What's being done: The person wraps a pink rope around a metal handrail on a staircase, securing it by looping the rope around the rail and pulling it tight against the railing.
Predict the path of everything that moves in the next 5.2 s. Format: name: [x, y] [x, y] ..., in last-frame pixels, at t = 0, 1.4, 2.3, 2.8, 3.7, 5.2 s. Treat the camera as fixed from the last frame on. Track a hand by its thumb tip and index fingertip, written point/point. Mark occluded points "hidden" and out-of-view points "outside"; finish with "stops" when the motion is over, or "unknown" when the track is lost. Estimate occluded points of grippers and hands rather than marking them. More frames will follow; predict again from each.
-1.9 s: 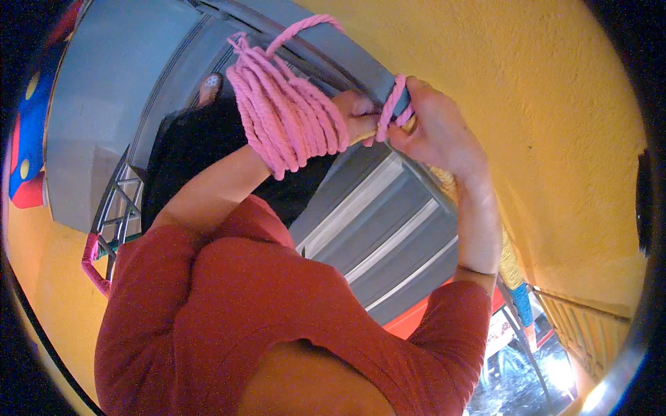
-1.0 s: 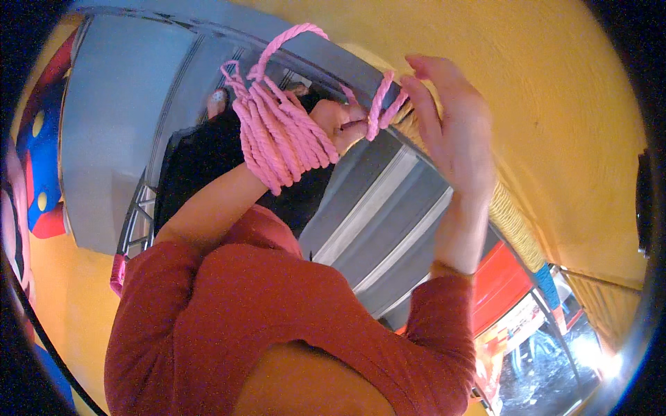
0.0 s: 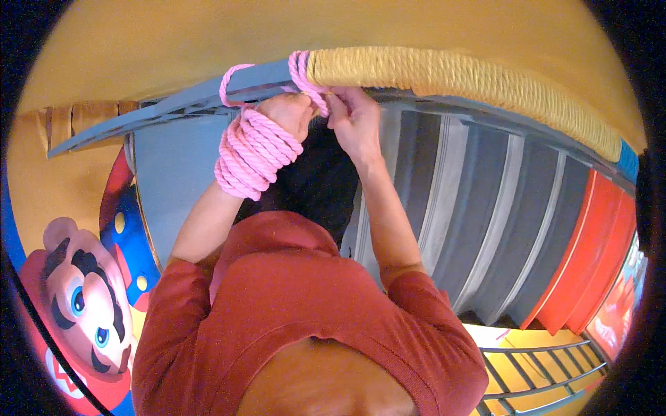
pink rope: [256, 151] [254, 154] [234, 83] [240, 80] [238, 79] [246, 76]
left hand: [309, 109]/[311, 103] [330, 119]/[316, 114] [316, 49]/[317, 56] [316, 42]/[310, 62] [307, 53]/[298, 62] [303, 32]/[289, 53]
right hand: [331, 96]/[329, 93] [318, 80]/[324, 69] [308, 74]/[305, 67] [321, 87]/[312, 90] [312, 82]/[298, 79] [301, 99]/[287, 125]

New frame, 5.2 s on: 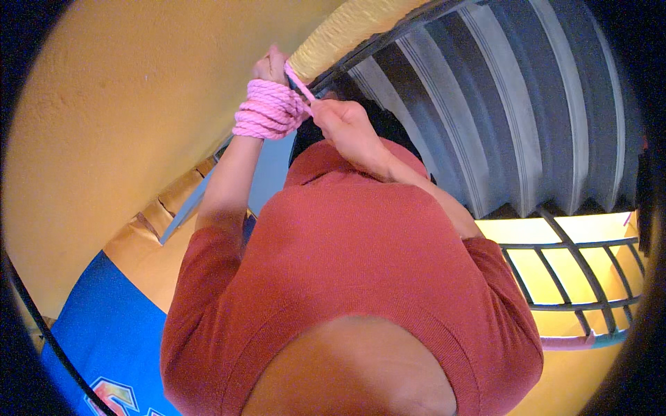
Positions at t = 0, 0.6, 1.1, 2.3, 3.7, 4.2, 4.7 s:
pink rope: [268, 110] [261, 113] [270, 111] [287, 107] [283, 112] [269, 100] [266, 105]
left hand: [280, 47]/[287, 64] [285, 58]/[275, 45] [294, 54]/[276, 47] [326, 65]/[320, 47] [321, 88]/[316, 68] [310, 93]/[324, 66] [302, 68]/[307, 60]
right hand: [314, 104]/[318, 128] [267, 76]/[279, 101] [301, 91]/[305, 108] [322, 99]/[328, 107] [325, 130]/[340, 130] [306, 135]/[320, 129] [308, 114]/[320, 120]

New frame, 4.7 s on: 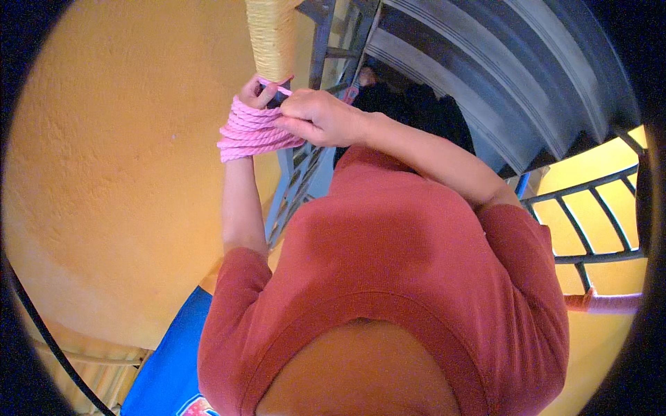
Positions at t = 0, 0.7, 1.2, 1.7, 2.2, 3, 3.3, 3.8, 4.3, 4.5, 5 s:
left hand: [277, 84]/[283, 73] [257, 69]/[258, 65] [247, 80]/[247, 73] [237, 75]/[242, 73] [235, 75]/[239, 73] [231, 60]/[250, 52] [236, 51]/[260, 40] [230, 66]/[257, 56] [235, 60]/[254, 53] [255, 62]/[242, 53] [256, 66]/[228, 59]
right hand: [281, 125]/[301, 123] [269, 66]/[268, 77] [259, 72]/[268, 89] [255, 69]/[260, 86] [243, 73]/[256, 79] [262, 44]/[281, 53] [258, 51]/[282, 54] [249, 72]/[275, 76] [273, 57]/[292, 61] [263, 56]/[281, 61] [252, 63]/[274, 69]

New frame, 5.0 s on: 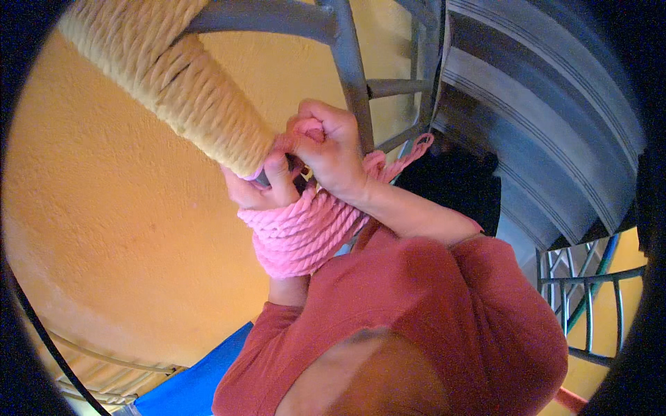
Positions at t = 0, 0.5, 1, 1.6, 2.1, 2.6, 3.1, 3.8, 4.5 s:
pink rope: [302, 231] [296, 249] [305, 210] [316, 178] [314, 192] [325, 187] [336, 180] [342, 175] [331, 187]
left hand: [277, 144]/[244, 130] [309, 145]/[288, 125] [303, 98]/[324, 86] [298, 79]/[329, 65] [292, 103]/[320, 86] [317, 124]/[302, 102] [335, 110]/[290, 102] [290, 110]/[323, 118] [282, 162]/[308, 168]
right hand: [276, 135]/[310, 141] [243, 186]/[295, 201] [214, 193]/[263, 216] [244, 156]/[280, 185] [335, 84]/[391, 124] [319, 39]/[309, 48] [289, 40]/[295, 51] [272, 94]/[303, 89] [256, 74]/[291, 75]

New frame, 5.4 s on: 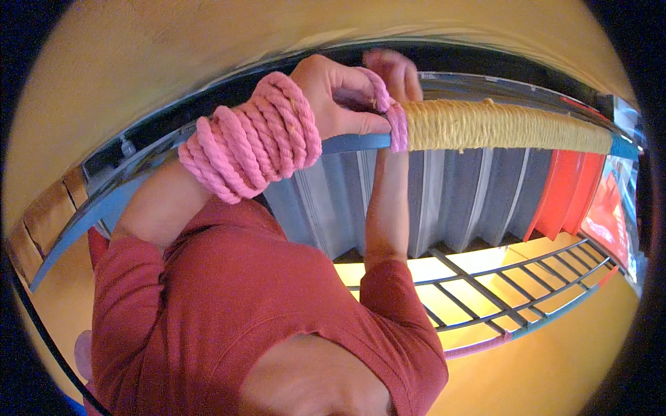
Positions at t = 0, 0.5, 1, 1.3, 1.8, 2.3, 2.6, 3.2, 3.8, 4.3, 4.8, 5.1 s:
pink rope: [253, 137] [252, 143] [196, 174] [149, 285] [142, 334] [179, 382] [174, 365] [197, 254] [341, 144] [346, 95] stops
left hand: [387, 130]/[388, 118] [374, 122]/[384, 106] [328, 57]/[368, 65] [293, 287]/[324, 213] [173, 297]/[173, 266] [175, 296]/[171, 277] [183, 290]/[180, 278] [239, 243]/[236, 244] [380, 128]/[373, 113] [370, 77]/[376, 77] [328, 73]/[354, 73] [332, 70]/[359, 79]
right hand: [405, 73]/[392, 68] [402, 87]/[386, 69] [388, 93]/[384, 102] [372, 91]/[379, 99] [362, 83]/[389, 93] [376, 93]/[374, 85] [392, 100]/[383, 88] [378, 111]/[376, 80] [377, 127]/[383, 95] [374, 156]/[388, 107] [374, 138]/[402, 103] [380, 134]/[398, 106]

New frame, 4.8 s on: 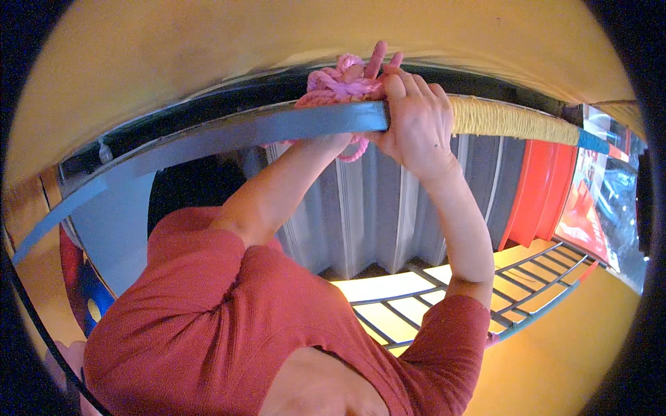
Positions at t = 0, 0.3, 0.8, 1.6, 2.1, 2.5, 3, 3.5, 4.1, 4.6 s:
pink rope: [338, 87] [338, 85] [330, 90] [329, 80] [323, 83] [322, 89] [321, 72] [305, 68] [268, 68] [257, 79]
left hand: [327, 66]/[348, 67] [332, 61]/[352, 72] [331, 77]/[351, 80] [325, 64]/[366, 51] [366, 74]/[368, 69] [337, 127]/[332, 103] [342, 77]/[340, 71] [345, 75]/[339, 68] [288, 62]/[280, 51] [266, 74]/[255, 58]
right hand: [365, 121]/[390, 89] [368, 120]/[386, 93] [364, 116]/[379, 97] [360, 127]/[375, 93] [364, 109]/[373, 89] [364, 106]/[373, 85] [370, 107]/[377, 86] [367, 107]/[374, 79] [370, 94]/[377, 76] [379, 86]/[387, 69]

